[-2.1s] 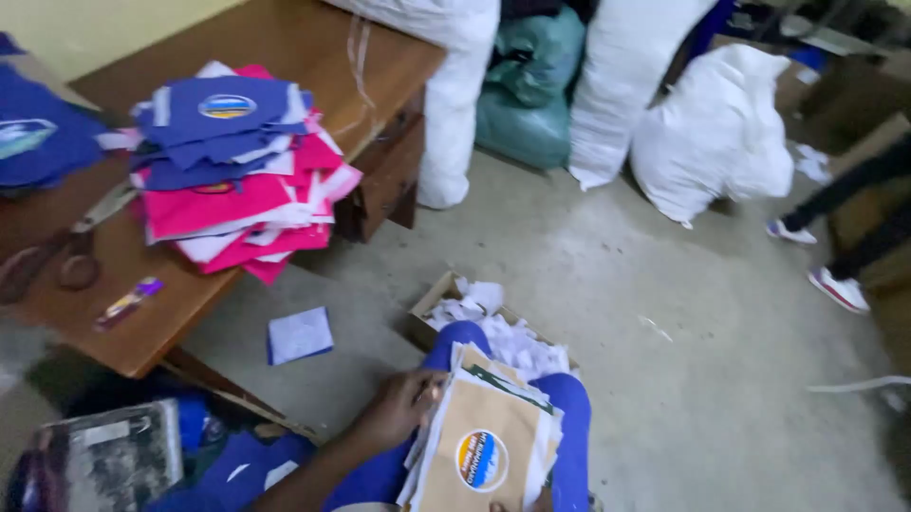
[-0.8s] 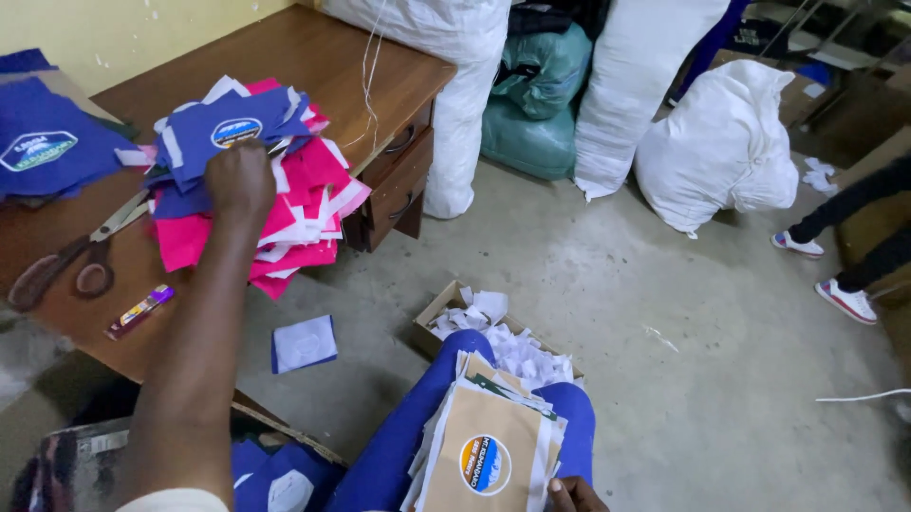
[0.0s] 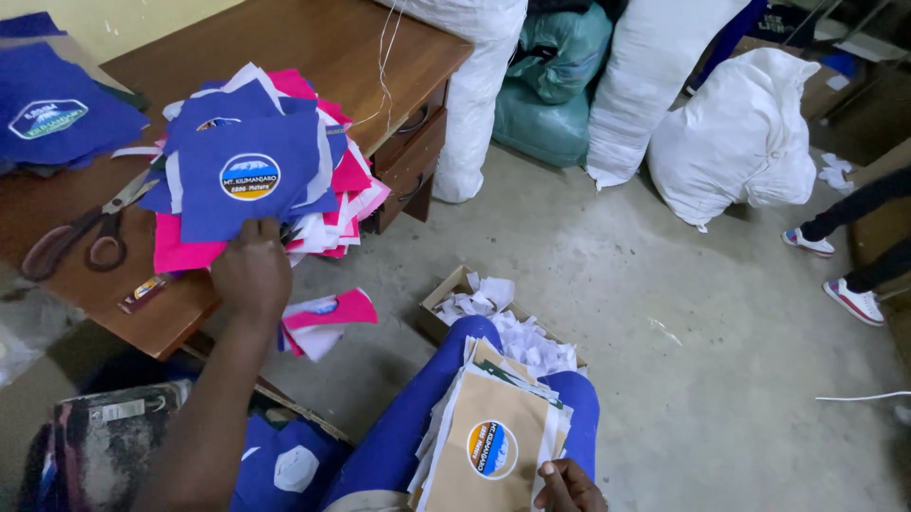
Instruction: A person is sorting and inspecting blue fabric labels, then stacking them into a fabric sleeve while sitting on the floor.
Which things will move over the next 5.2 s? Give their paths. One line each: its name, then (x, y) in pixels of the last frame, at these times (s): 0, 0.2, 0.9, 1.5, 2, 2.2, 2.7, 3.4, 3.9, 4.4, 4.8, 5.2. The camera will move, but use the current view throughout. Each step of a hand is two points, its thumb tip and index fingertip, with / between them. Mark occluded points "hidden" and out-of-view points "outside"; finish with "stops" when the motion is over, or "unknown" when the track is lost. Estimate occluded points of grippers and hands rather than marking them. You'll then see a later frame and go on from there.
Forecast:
blue fabric label with round logo and white backing: (251, 174) (247, 172) (246, 175) (514, 434) (529, 441) (525, 463) (547, 432) (544, 445) (544, 452) stops
pink fabric label with white backing: (327, 320) (360, 367) (384, 375) stops
small black thread snips: (279, 209) (277, 231) (277, 195) outside hidden hidden hidden (515, 483) (516, 497) stops
left hand: (263, 239)/(267, 231) (255, 242)/(261, 235) (294, 217)/(268, 185) (475, 506)/(496, 504) (495, 470)/(502, 442) (496, 458)/(482, 418) (497, 452)/(489, 433) (501, 502)/(519, 461) (498, 509)/(521, 477) stops
right hand: (551, 461)/(540, 475) (555, 465)/(543, 479) (524, 449)/(515, 463) (546, 487)/(536, 454) (570, 484)/(547, 449) (609, 497)/(569, 453) (563, 481)/(555, 459) (572, 492)/(554, 472) (571, 499)/(572, 479) (573, 503)/(577, 479) (570, 507)/(570, 483) (570, 507)/(570, 483)

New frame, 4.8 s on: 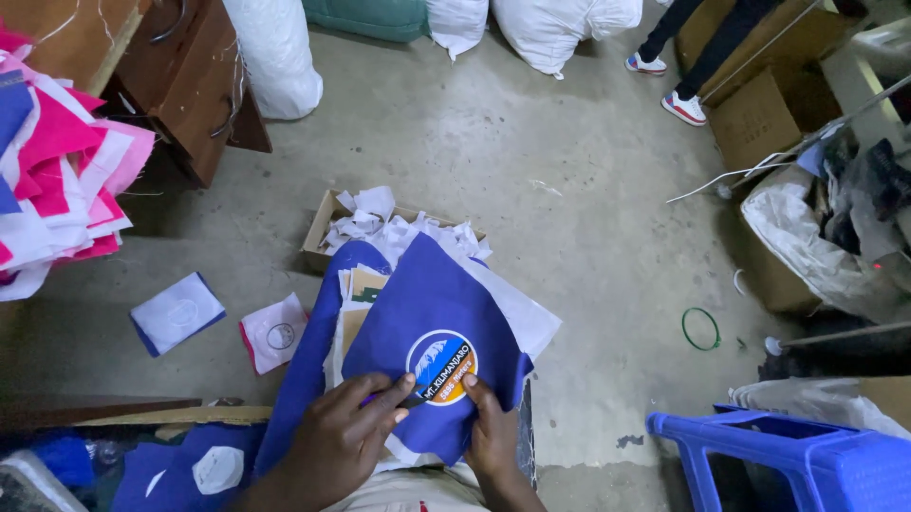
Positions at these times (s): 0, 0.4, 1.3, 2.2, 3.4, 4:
blue fabric label with round logo and white backing: (438, 351) (438, 352) (435, 353) (438, 367) (425, 376) (425, 377)
small black thread snips: (411, 400) (413, 402) (413, 402) (417, 397) (399, 418) (402, 421)
left hand: (397, 419)/(410, 380) (399, 419)/(411, 382) (393, 422)/(412, 389) (405, 414)/(413, 377) (397, 447)/(414, 414) (396, 448)/(417, 416)
right hand: (470, 385)/(468, 364) (472, 384)/(470, 364) (471, 393)/(466, 377) (458, 389)/(449, 374) (441, 392)/(462, 354) (441, 394)/(470, 351)

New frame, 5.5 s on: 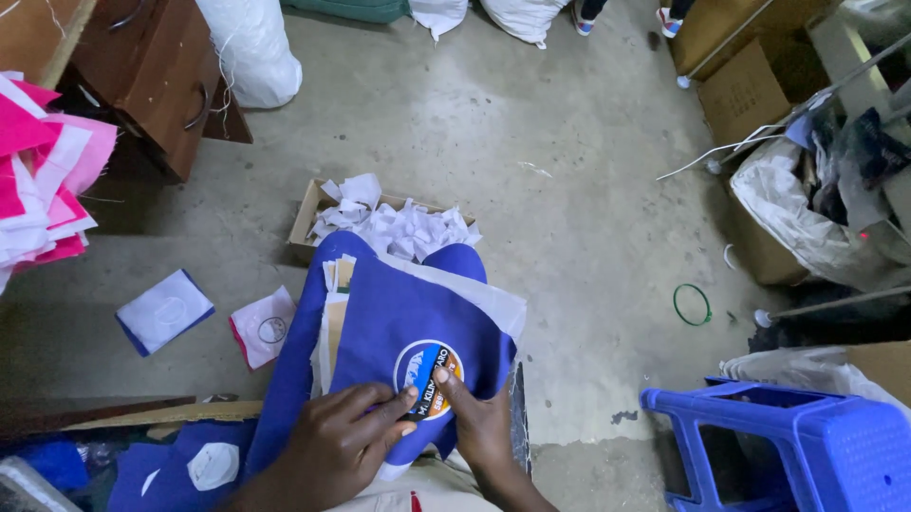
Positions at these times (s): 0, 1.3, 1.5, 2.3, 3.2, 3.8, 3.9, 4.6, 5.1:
small black thread snips: (410, 411) (411, 410) (412, 410) (410, 411) (412, 407) (425, 413) (425, 412) (426, 404) (427, 402)
right hand: (439, 375)/(460, 343) (440, 379)/(454, 343) (440, 377)/(462, 335) (436, 380)/(451, 339) (432, 381)/(443, 341) (458, 365)/(451, 376) (458, 361)/(448, 360) (459, 363)/(449, 363) (457, 363)/(448, 349)

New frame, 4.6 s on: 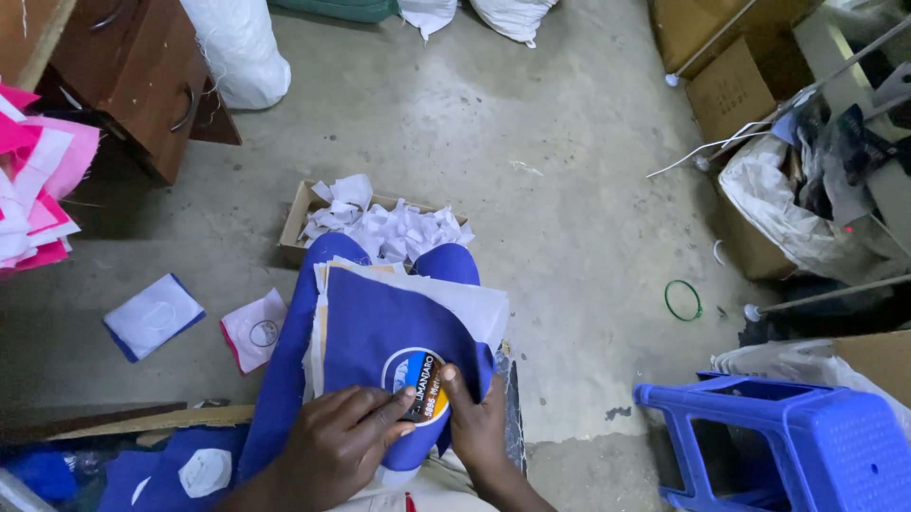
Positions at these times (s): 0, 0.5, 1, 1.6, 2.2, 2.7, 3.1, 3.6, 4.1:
blue fabric label with round logo and white backing: (410, 370) (402, 371) (399, 372) (399, 376) (377, 368) (383, 362) (376, 360) (375, 359) (379, 368)
small black thread snips: (413, 410) (413, 408) (413, 406) (413, 402) (405, 378) (404, 379) (405, 381) (403, 375) (398, 371)
left hand: (402, 429)/(407, 396) (403, 427)/(411, 395) (398, 426)/(416, 398) (388, 422)/(411, 392) (402, 399)/(400, 364) (396, 399)/(398, 365) (397, 400)/(401, 365) (400, 395)/(399, 361) (384, 391)/(391, 356)
right hand: (446, 367)/(436, 367) (444, 368)/(435, 353) (438, 369)/(432, 387) (442, 368)/(441, 339) (435, 385)/(434, 356) (427, 393)/(435, 358) (428, 385)/(426, 353) (426, 385)/(424, 356) (445, 354)/(421, 349)

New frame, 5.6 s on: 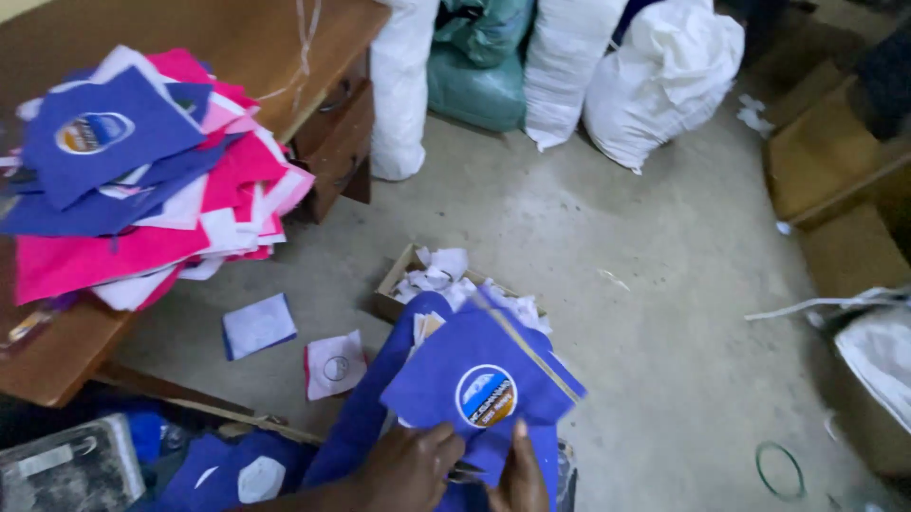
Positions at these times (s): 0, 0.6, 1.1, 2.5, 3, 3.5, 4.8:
blue fabric label with round logo and gold stripe: (484, 384) (509, 443) (509, 432) (514, 427) (511, 429) (513, 434) (515, 439)
small black thread snips: (463, 468) (480, 451) (478, 462) (483, 470) (483, 446) (484, 456) (493, 475)
left hand: (440, 471)/(449, 462) (469, 474)/(480, 418) (464, 480)/(475, 443) (467, 490)/(482, 451) (466, 465)/(477, 433) (473, 472)/(482, 437) (474, 488)/(488, 465)
right hand: (522, 429)/(489, 410) (517, 463)/(503, 444) (512, 471)/(512, 440) (527, 466)/(530, 432) (525, 475)/(524, 440) (526, 479)/(528, 444) (523, 469)/(526, 453)

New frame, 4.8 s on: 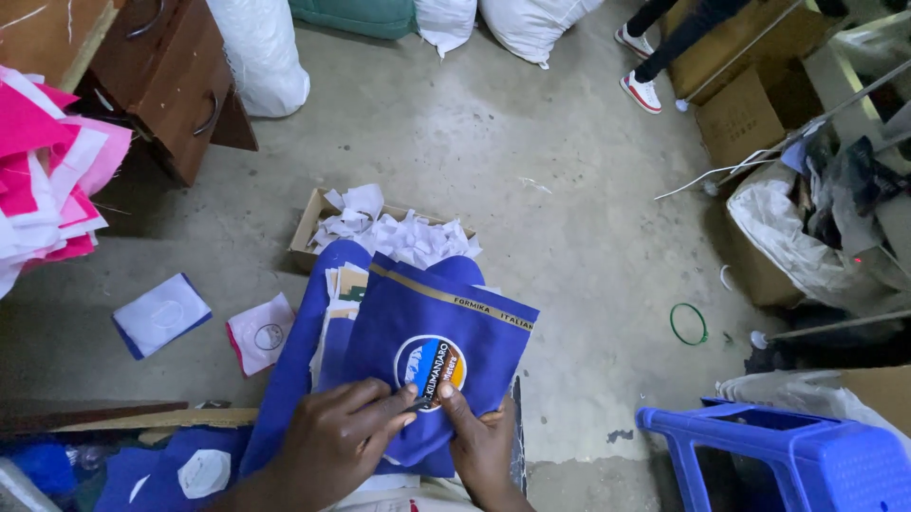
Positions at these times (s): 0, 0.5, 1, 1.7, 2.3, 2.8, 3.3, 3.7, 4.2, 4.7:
blue fabric label with round logo and gold stripe: (434, 363) (435, 364) (437, 367) (436, 370) (445, 375) (434, 375) (430, 377) (417, 378) (414, 371) (406, 363)
small black thread snips: (417, 404) (415, 408) (416, 408) (414, 414) (389, 457) (415, 414) (410, 401) (405, 391) (409, 383) (401, 377)
left hand: (400, 422)/(409, 396) (404, 424)/(411, 396) (403, 422)/(412, 400) (406, 429)/(412, 399) (406, 427)/(417, 402) (402, 425)/(415, 400) (389, 430)/(412, 402) (401, 414)/(402, 374) (403, 404)/(407, 365) (387, 401)/(403, 360)
right hand: (446, 389)/(450, 372) (448, 385)/(446, 368) (448, 390)/(451, 369) (448, 394)/(448, 375) (448, 398)/(445, 384) (446, 398)/(441, 382) (447, 401)/(443, 391) (458, 390)/(433, 373) (460, 386)/(432, 365) (456, 380)/(419, 365)

